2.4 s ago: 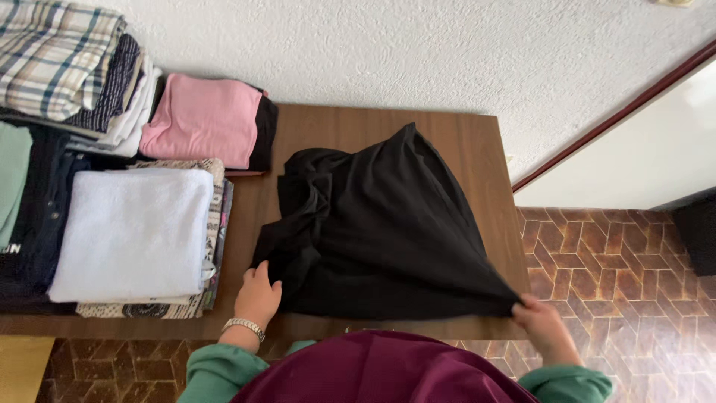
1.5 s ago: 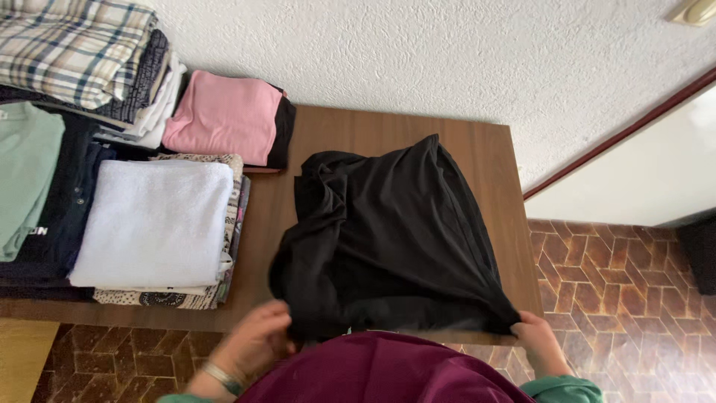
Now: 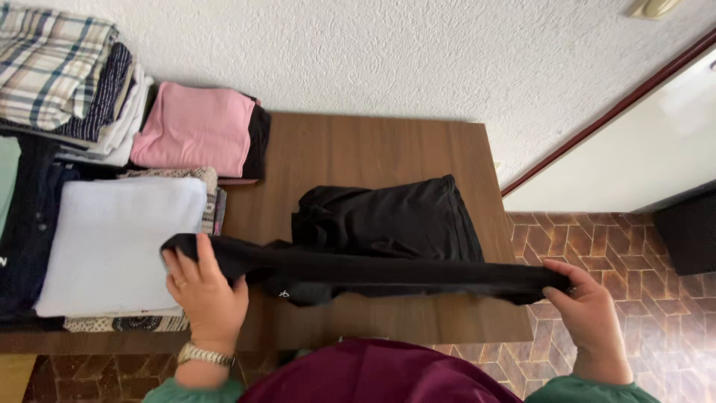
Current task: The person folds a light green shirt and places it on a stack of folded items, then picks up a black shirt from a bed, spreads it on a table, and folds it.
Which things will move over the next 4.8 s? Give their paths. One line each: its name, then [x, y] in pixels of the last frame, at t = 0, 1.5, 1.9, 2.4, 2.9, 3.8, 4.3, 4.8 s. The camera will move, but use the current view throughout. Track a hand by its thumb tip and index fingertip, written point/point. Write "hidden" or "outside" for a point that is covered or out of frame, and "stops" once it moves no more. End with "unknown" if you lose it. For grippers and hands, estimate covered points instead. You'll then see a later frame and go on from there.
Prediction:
black T-shirt: [369, 255] [378, 130] [340, 202] [365, 243] [366, 251] [370, 248] [366, 209] [364, 239]
left hand: [240, 277]/[200, 236] [196, 105]/[170, 73] [190, 286]/[201, 261] [235, 341]/[237, 313] [290, 303]/[280, 269] [268, 226]/[261, 215] [306, 173]/[301, 171] [310, 223]/[318, 216]
right hand: [546, 292]/[544, 263] [615, 121]/[630, 115] [578, 266]/[575, 246] [520, 343]/[510, 342] [428, 294]/[433, 265] [458, 259]/[467, 230] [423, 175]/[431, 158] [428, 202]/[435, 184]

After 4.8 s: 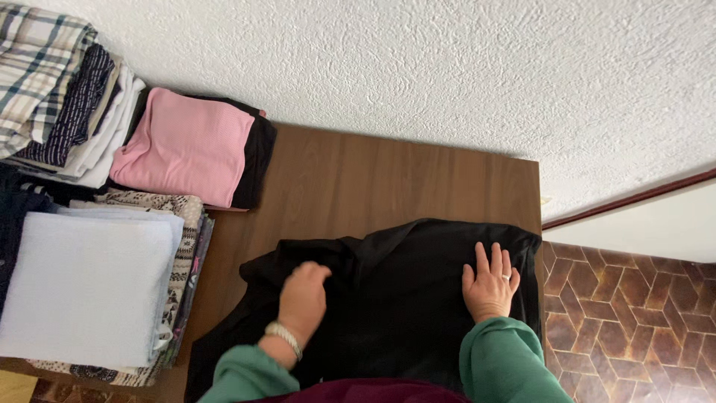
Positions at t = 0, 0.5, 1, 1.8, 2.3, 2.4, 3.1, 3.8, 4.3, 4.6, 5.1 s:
black T-shirt: [380, 308] [383, 306] [398, 306] [387, 297] [384, 299] [384, 300] [388, 287] [382, 283] [391, 259] [372, 264] [373, 292]
left hand: [318, 283]/[329, 273] [336, 262]/[327, 262] [332, 306]/[326, 307] [322, 272]/[321, 279] [326, 246]/[313, 239] [331, 247]/[309, 237] [259, 154]/[264, 157] [298, 202]/[284, 189] [324, 187]/[308, 166] [317, 237]/[312, 215] [302, 287]/[294, 259]
right hand: [466, 268]/[480, 244] [469, 266]/[481, 243] [470, 269]/[482, 245] [468, 272]/[480, 248] [469, 272]/[480, 249] [468, 273]/[479, 249] [470, 273]/[482, 250] [465, 246]/[477, 224] [464, 213]/[474, 188] [400, 273]/[404, 246] [473, 336]/[481, 315]

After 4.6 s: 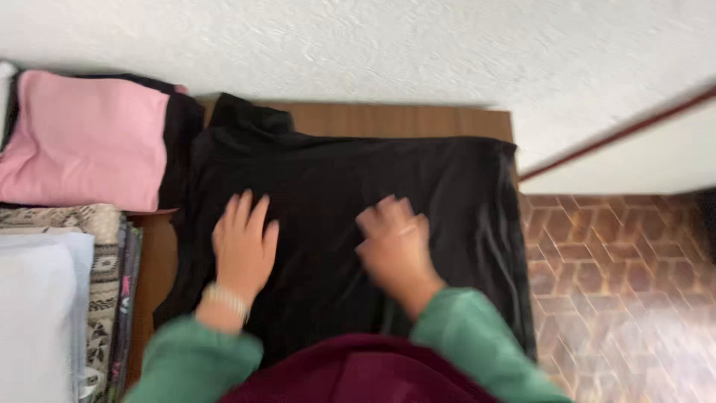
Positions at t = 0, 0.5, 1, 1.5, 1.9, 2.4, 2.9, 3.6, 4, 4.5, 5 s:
black T-shirt: [341, 241] [346, 272] [339, 297] [336, 308] [339, 305] [356, 339] [362, 334] [357, 317] [366, 289] [368, 252] [368, 242]
left hand: [273, 219]/[264, 194] [263, 278]/[248, 248] [235, 400]/[214, 363] outside/[196, 369] outside outside outside [188, 396]/[185, 388] [223, 276]/[236, 251] [228, 213]/[231, 199] [253, 170]/[246, 160]
right hand: [374, 246]/[375, 216] [461, 304]/[467, 279] [488, 385]/[498, 359] outside/[476, 378] outside outside outside [501, 387]/[514, 351] [443, 310]/[447, 279] [475, 242]/[485, 217] [458, 188]/[471, 164]

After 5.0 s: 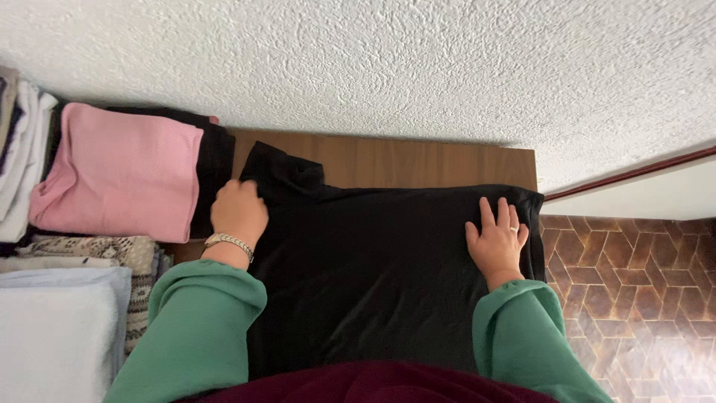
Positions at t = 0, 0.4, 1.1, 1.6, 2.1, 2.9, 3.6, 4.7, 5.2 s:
black T-shirt: [375, 280] [373, 283] [375, 273] [375, 279] [375, 273] [357, 333] [351, 375] [359, 362] [361, 317]
left hand: [261, 203]/[254, 192] [275, 183]/[259, 158] [264, 159]/[260, 153] [322, 209]/[326, 187] [318, 215]/[322, 185] [257, 316]/[244, 281] outside outside [172, 399]/[213, 370]
right hand: [468, 226]/[482, 201] [465, 220]/[479, 194] [464, 220]/[480, 193] [464, 219]/[479, 193] [462, 217]/[481, 190] [441, 330]/[448, 300] outside outside [561, 354]/[580, 334]

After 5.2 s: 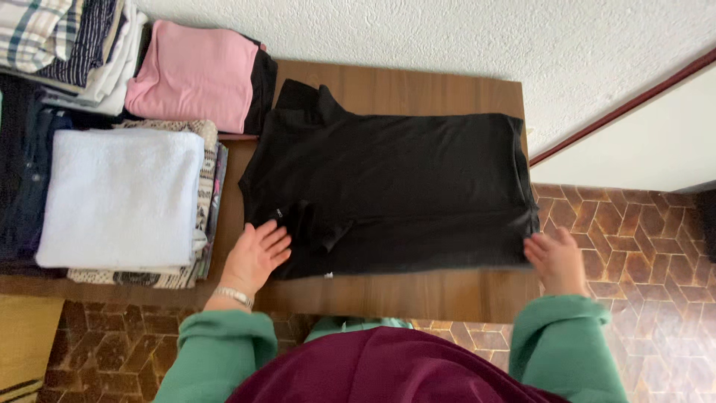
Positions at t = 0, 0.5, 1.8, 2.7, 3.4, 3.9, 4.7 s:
black T-shirt: [386, 196] [397, 186] [377, 220] [374, 213] [380, 209] [377, 209] [374, 210]
left hand: [251, 227]/[274, 225] [258, 253]/[246, 240] [224, 286]/[218, 283] [261, 255]/[255, 221] [265, 213]/[259, 217] [273, 225]/[269, 221] [282, 260]/[274, 258]
right hand: [544, 239]/[561, 227] [526, 258]/[536, 243] [531, 291]/[545, 280] [330, 263]/[318, 248] [327, 248]/[319, 229] [320, 233]/[319, 215] [328, 220]/[322, 219]

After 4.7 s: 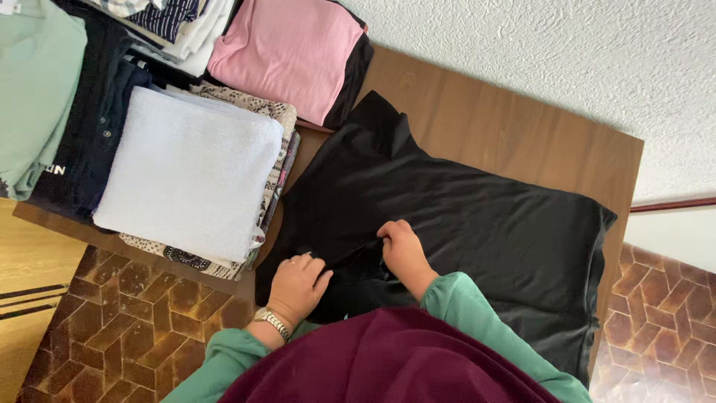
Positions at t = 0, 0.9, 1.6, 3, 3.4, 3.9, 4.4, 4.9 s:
black T-shirt: [442, 246] [439, 243] [434, 244] [445, 230] [446, 228] [453, 240] [447, 278] [450, 252]
left hand: [330, 273]/[321, 267] [318, 227]/[317, 224] [339, 296]/[342, 283] [351, 129]/[359, 102] [352, 111]/[348, 89] [337, 176]/[335, 156] [312, 244]/[320, 232] [346, 226]/[350, 217]
right hand: [386, 240]/[380, 237] [348, 254]/[349, 252] [359, 253]/[362, 250] [588, 207]/[594, 189] [574, 200]/[585, 190] [613, 277]/[606, 265] [607, 303]/[600, 289] [585, 288]/[580, 261]

